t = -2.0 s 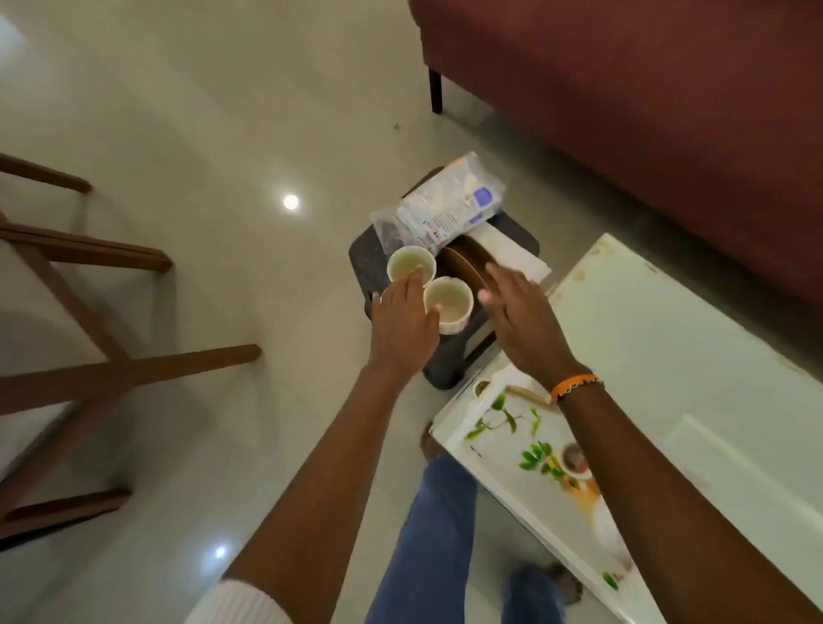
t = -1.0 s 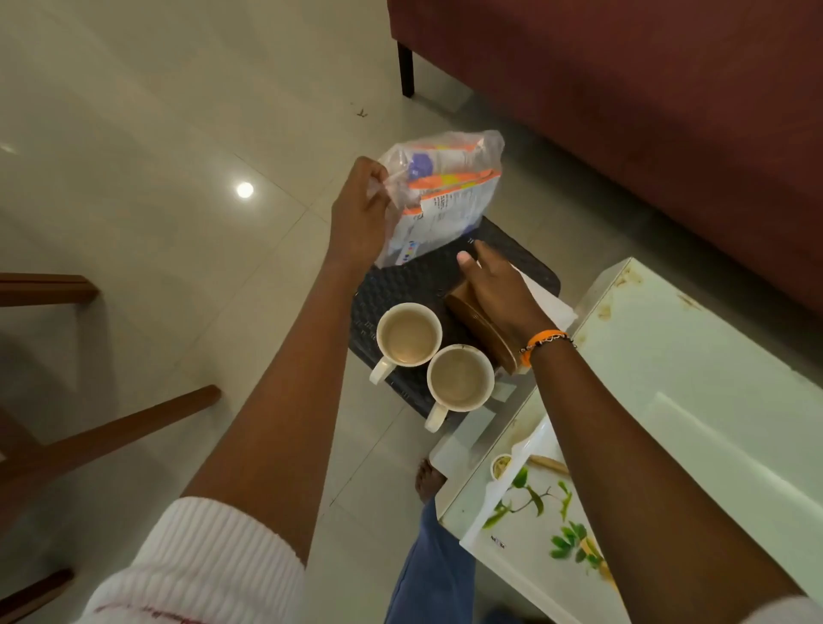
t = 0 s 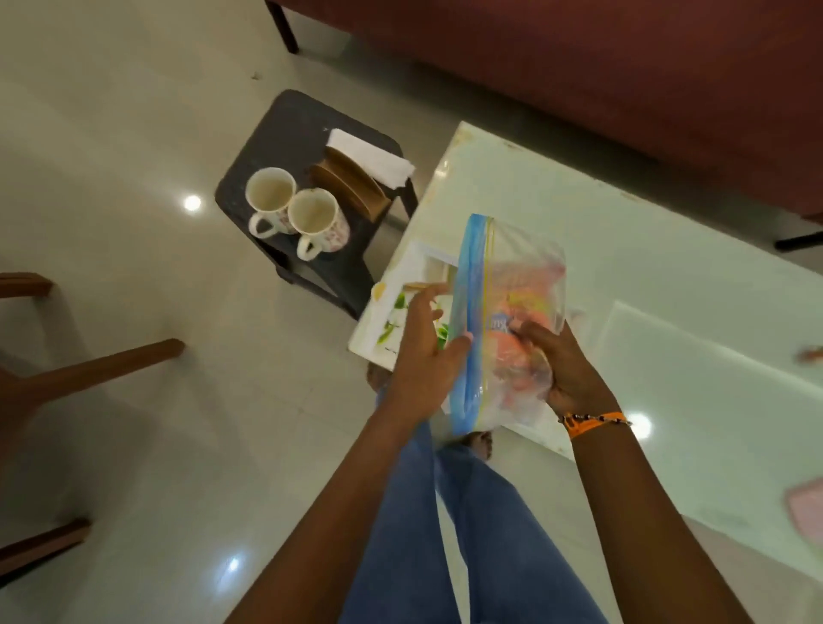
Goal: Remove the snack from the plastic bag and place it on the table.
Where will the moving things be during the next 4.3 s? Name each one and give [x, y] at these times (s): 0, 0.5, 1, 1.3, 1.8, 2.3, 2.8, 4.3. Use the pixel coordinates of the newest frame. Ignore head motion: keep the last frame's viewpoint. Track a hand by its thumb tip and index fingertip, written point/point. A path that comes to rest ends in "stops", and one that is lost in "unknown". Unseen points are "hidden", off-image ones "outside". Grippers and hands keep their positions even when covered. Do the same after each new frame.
clear zip bag with blue seal: [504, 324] [553, 419] [563, 419] [547, 514] [516, 539] [484, 473] [518, 434] [525, 437]
orange Kurkure snack packet: hidden hidden hidden hidden hidden [454, 426] [639, 375] [582, 370]
left hand: [472, 335]/[459, 291] [567, 370]/[563, 383] [485, 376]/[484, 395] [481, 399]/[474, 425] [426, 431]/[423, 465] [417, 423]/[421, 436] [424, 403]/[430, 415] [463, 374]/[455, 394]
right hand: [509, 324]/[508, 301] [570, 385]/[542, 372] [599, 408]/[603, 385] [532, 414]/[523, 401] [427, 393]/[449, 370] [469, 419]/[440, 391] [688, 389]/[684, 367] [613, 362]/[604, 357]

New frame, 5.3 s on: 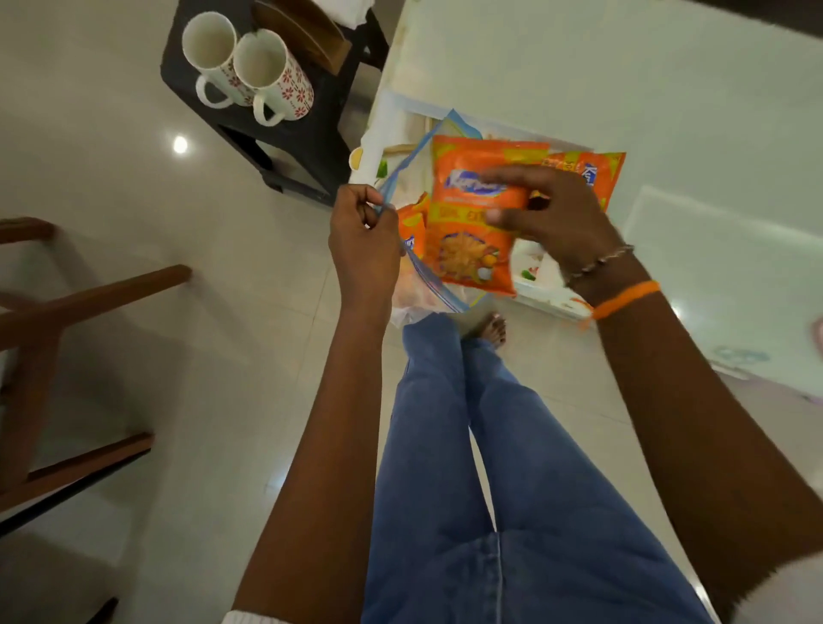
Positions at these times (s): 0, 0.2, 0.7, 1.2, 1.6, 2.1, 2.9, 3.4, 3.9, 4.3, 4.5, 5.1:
clear zip bag with blue seal: [422, 225] [445, 214] [454, 202] [469, 225] [477, 262] [447, 298] [436, 226] [391, 179] [392, 173] [426, 243] [429, 249] [436, 233]
orange Kurkure snack packet: [478, 215] [568, 207] [551, 243] [556, 254] stops
orange Kurkure snack packet: hidden hidden hidden hidden [438, 261] [424, 290] [553, 135] [512, 152] [502, 129] stops
orange Kurkure snack packet: hidden hidden hidden hidden hidden hidden [416, 251] [359, 197] [360, 192] [383, 234] [400, 235] [439, 239]
left hand: [385, 208]/[384, 202] [377, 205]/[381, 191] [390, 199]/[392, 192] [407, 228]/[413, 216] [393, 246]/[407, 232] [361, 252]/[375, 244] [361, 208]/[368, 194] [326, 178]/[331, 163] [330, 169]/[335, 152] [370, 196]/[369, 190] [385, 219]/[381, 214] [356, 213]/[375, 209]
right hand: [484, 214]/[481, 166] [600, 210]/[609, 179] [558, 271]/[569, 251] [565, 282]/[559, 272] [412, 256]/[419, 241] [406, 267]/[411, 243] [588, 89]/[597, 73] [526, 115]/[530, 102] [535, 69]/[515, 64] [384, 240]/[410, 229] [388, 245]/[391, 260] [449, 222]/[435, 190]

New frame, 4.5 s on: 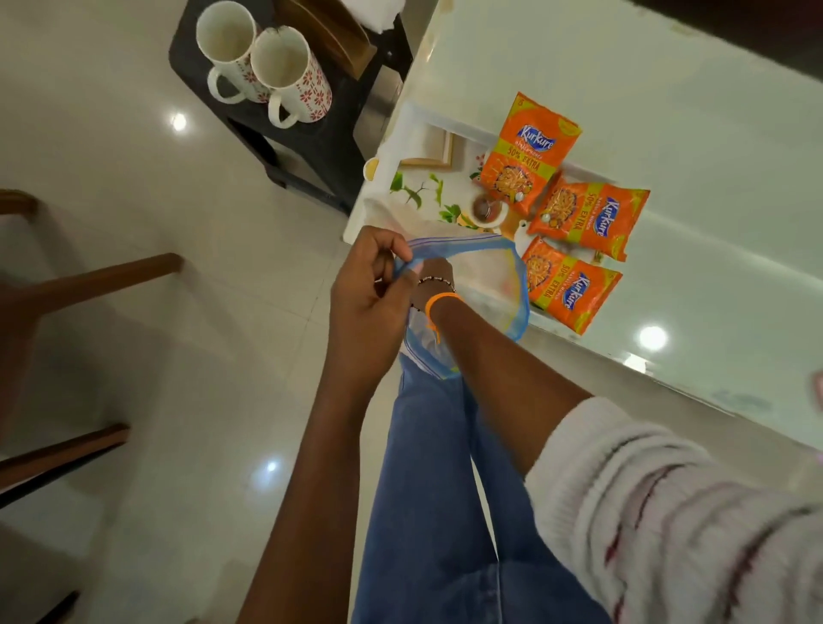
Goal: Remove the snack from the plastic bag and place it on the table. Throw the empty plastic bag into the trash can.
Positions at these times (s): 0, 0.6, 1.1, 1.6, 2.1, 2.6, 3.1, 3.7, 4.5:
clear zip bag with blue seal: [460, 296] [460, 270] [408, 257] [402, 275] [409, 276] [493, 209] [692, 240] [814, 277] outside
orange Kurkure snack packet: [426, 277] [459, 272] [555, 242] [481, 265] [481, 269] [480, 273] stops
left hand: [414, 257]/[413, 255] [378, 242]/[400, 239] [318, 260]/[342, 237] [321, 280]/[338, 263] [331, 261]/[346, 251] [411, 200]/[417, 176] [600, 177]/[549, 183] [771, 201]/[794, 143] outside
right hand: [401, 266]/[403, 282] [474, 255]/[460, 219] [577, 249]/[570, 217] [488, 270]/[492, 247] [497, 281]/[508, 252] [473, 307]/[493, 306] [810, 262]/[795, 254] outside outside

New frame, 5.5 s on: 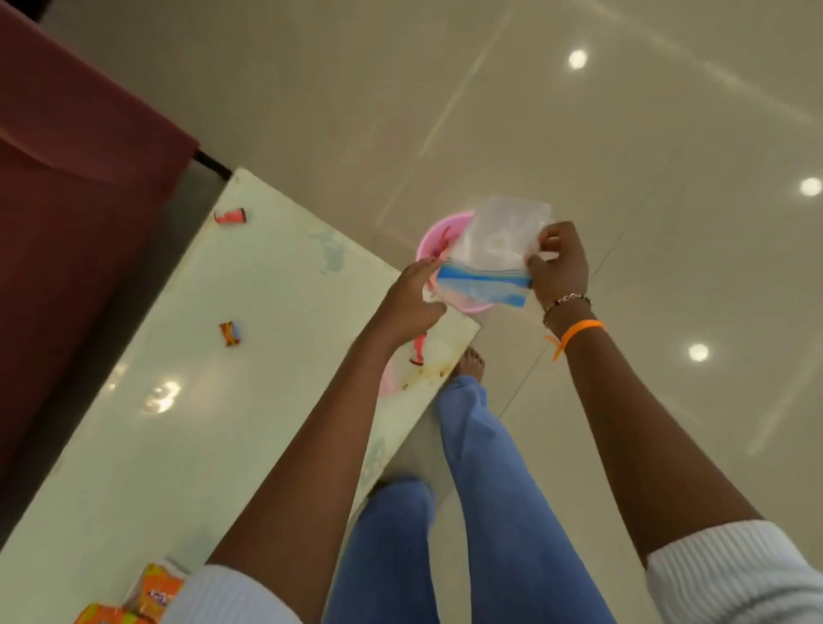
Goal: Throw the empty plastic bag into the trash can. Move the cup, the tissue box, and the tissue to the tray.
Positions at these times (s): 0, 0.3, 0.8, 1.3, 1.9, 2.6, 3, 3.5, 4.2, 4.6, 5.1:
clear zip bag with blue seal: [495, 253] [475, 260] [463, 265] [463, 265] hidden hidden hidden hidden hidden hidden hidden
left hand: [437, 305]/[441, 260] [446, 263]/[454, 250] [439, 260]/[445, 242] [310, 404]/[300, 375] outside outside outside outside outside outside outside
right hand: [537, 260]/[535, 242] [498, 268]/[491, 257] [465, 249]/[456, 247] [325, 382]/[313, 382] outside outside outside outside outside outside outside

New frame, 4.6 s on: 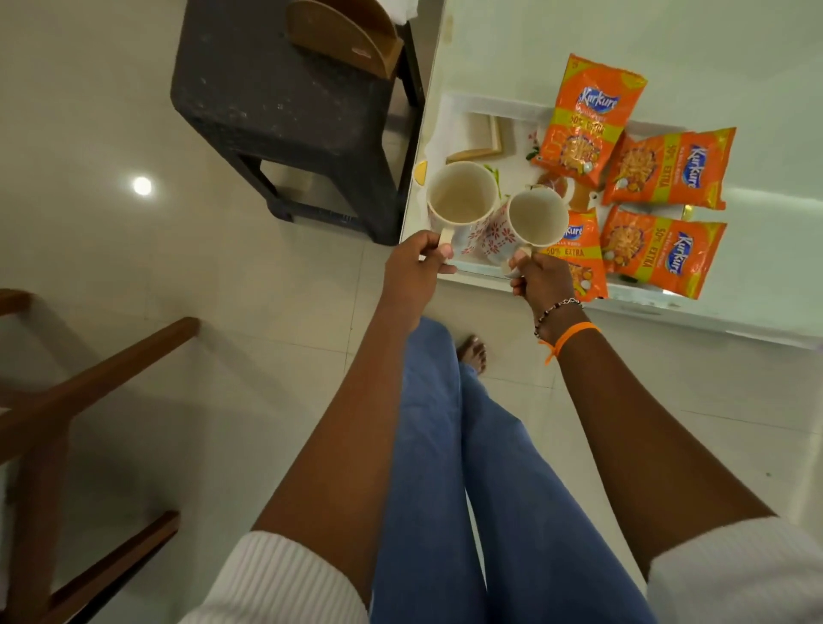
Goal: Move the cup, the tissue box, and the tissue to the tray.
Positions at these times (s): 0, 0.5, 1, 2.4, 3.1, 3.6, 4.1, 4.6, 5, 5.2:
white mug with red flowers: [462, 199] [466, 215] stops
wooden tissue holder: [345, 33] [345, 33] [345, 33] [336, 26] [509, 160] [494, 186] [485, 197] stops
folded white tissue: [399, 9] [399, 9] [399, 9] [399, 9] [399, 9] [399, 9] [399, 9] outside [400, 13] [453, 59]
left hand: [443, 250]/[449, 254] [450, 262]/[452, 265] [504, 286]/[506, 234] [320, 69]/[296, 26] [455, 141]/[453, 126] [470, 160]/[463, 155] [425, 117]/[415, 107] [341, 42]/[340, 32] [371, 44]/[362, 41] [397, 52]/[375, 71]
right hand: [517, 252]/[509, 267] [506, 266]/[499, 272] [566, 281]/[579, 234] [343, 33]/outside [530, 175]/[537, 128] [520, 191]/[517, 154] [492, 124]/[482, 103] outside/[438, 13] [426, 8]/[430, 11] [483, 49]/[479, 33]

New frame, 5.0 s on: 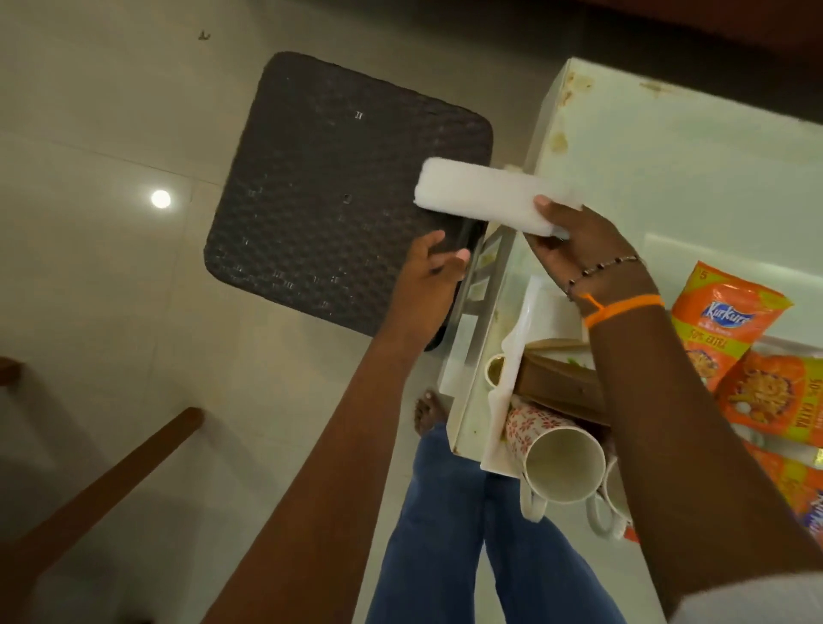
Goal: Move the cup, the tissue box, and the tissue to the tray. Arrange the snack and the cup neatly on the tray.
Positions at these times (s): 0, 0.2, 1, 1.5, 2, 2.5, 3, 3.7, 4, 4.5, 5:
orange Kurkure snack packet: [781, 396] [781, 396] [781, 396] [781, 396] [781, 396] [781, 396] [802, 393] outside stops
orange Kurkure snack packet: [791, 489] [791, 489] [791, 489] [791, 489] [798, 508] [792, 490] [810, 503] stops
orange Kurkure snack packet: [720, 324] [720, 324] [720, 324] [720, 324] [720, 324] [720, 324] [720, 324] [701, 326] [714, 334] stops
orange Kurkure snack packet: [675, 494] [675, 494] [675, 494] [672, 483] [731, 518] [671, 481] [692, 489] stops
folded white tissue: [495, 197] [565, 275] [601, 400] [609, 401] stops
left hand: [463, 251]/[447, 230] [496, 266]/[456, 256] [551, 386]/[540, 358] [658, 473]/[657, 408] [733, 537]/[752, 486] [678, 554]/[703, 509] [746, 508]/[759, 461] [691, 370]/[677, 332] [700, 369]/[683, 334] [518, 548]/[536, 557] [509, 470]/[494, 449]
right hand: [533, 206]/[531, 194] [608, 275]/[601, 250] [665, 421]/[660, 391] [628, 511]/[648, 438] [742, 507]/[761, 456] [803, 532]/[767, 465] [794, 436]/[772, 383] [731, 401]/[729, 346] [767, 414]/[760, 363] [809, 589]/[795, 571] [725, 521]/[708, 508]

